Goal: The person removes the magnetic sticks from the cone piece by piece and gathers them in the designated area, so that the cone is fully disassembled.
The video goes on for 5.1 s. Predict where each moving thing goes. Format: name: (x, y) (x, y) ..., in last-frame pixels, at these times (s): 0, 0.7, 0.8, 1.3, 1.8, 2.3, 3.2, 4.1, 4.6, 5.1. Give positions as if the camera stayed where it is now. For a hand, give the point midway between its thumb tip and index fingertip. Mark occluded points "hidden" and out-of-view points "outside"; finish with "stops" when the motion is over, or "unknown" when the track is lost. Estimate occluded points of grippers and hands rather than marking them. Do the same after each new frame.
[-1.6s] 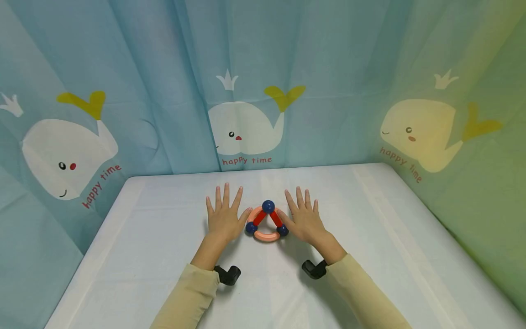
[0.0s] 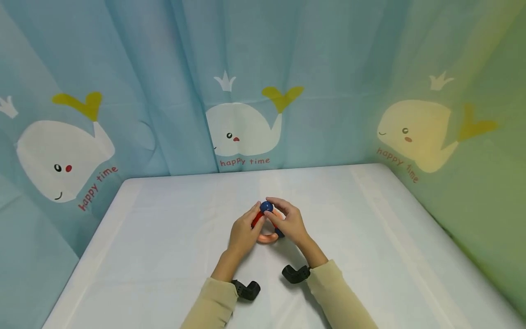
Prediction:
left hand: (273, 210) (272, 214) (272, 214) (270, 214) (269, 215) (264, 212) (267, 217) (279, 227) stops

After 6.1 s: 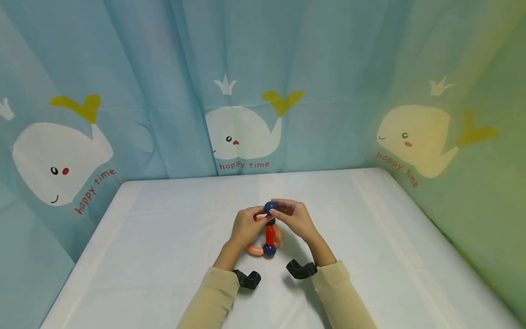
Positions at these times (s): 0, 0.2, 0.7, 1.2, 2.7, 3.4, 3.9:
blue magnetic ball: (270, 207) (270, 208) (272, 206) (283, 199) (294, 203) stops
left hand: (282, 213) (282, 212) (283, 212) (282, 212) (282, 212) (268, 226) (278, 241)
right hand: (281, 207) (281, 207) (283, 205) (294, 198) (305, 202) (310, 201) (303, 209)

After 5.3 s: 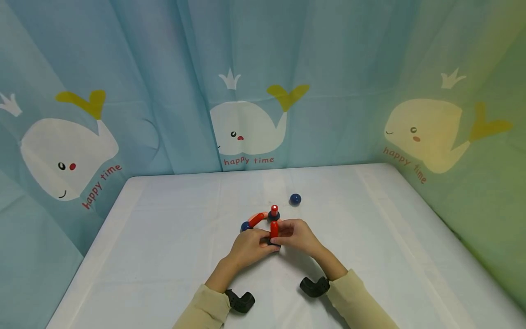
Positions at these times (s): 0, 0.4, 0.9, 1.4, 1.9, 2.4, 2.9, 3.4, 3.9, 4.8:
red magnetic stick: (275, 230) (275, 229) (277, 228) (283, 222) (296, 218) (300, 218) (300, 218) (300, 220) (299, 220) hidden
left hand: (287, 245) (287, 245) (288, 242) (287, 242) (287, 242) (287, 243) (287, 243) (287, 243) (282, 237) (261, 223)
right hand: (283, 235) (284, 234) (284, 233) (290, 228) (303, 222) (310, 222) (311, 225) (311, 225) (312, 219) (284, 223)

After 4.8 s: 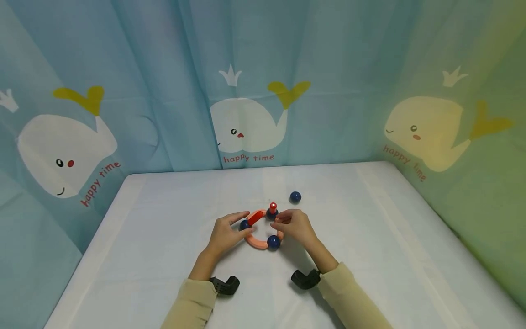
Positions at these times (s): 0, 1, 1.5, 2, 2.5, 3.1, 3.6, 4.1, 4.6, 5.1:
red magnetic stick: (256, 218) (256, 217) (256, 217) (258, 215) (268, 220) (286, 216) (310, 210) stops
right hand: (285, 222) (261, 221) (261, 221) (263, 220) (273, 224) (292, 222) (316, 215) (321, 222) (320, 223) (320, 218)

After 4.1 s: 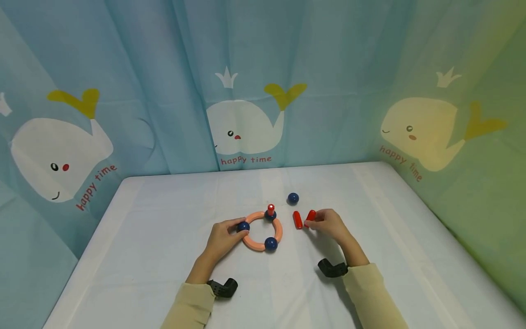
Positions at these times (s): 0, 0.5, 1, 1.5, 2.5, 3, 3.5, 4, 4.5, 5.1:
left hand: (257, 226) (257, 226) (257, 226) (257, 226) (257, 226) (257, 225) (271, 213) (283, 214) (283, 218) (282, 220)
right hand: (319, 223) (318, 224) (318, 219) (317, 219) (316, 220) (316, 218) (318, 211) (313, 207) (296, 214) (282, 219)

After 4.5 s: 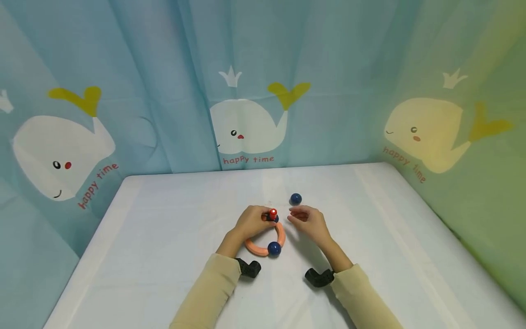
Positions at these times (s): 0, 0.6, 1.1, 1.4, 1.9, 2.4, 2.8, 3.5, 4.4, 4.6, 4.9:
red magnetic stick: (273, 214) (274, 217) (274, 215) (276, 214) (278, 208) (293, 207) (309, 203) (321, 214) (319, 216) (317, 218) (315, 219)
right hand: (299, 214) (285, 219) (283, 218) (285, 216) (285, 213) (300, 210) (316, 208) (331, 220) stops

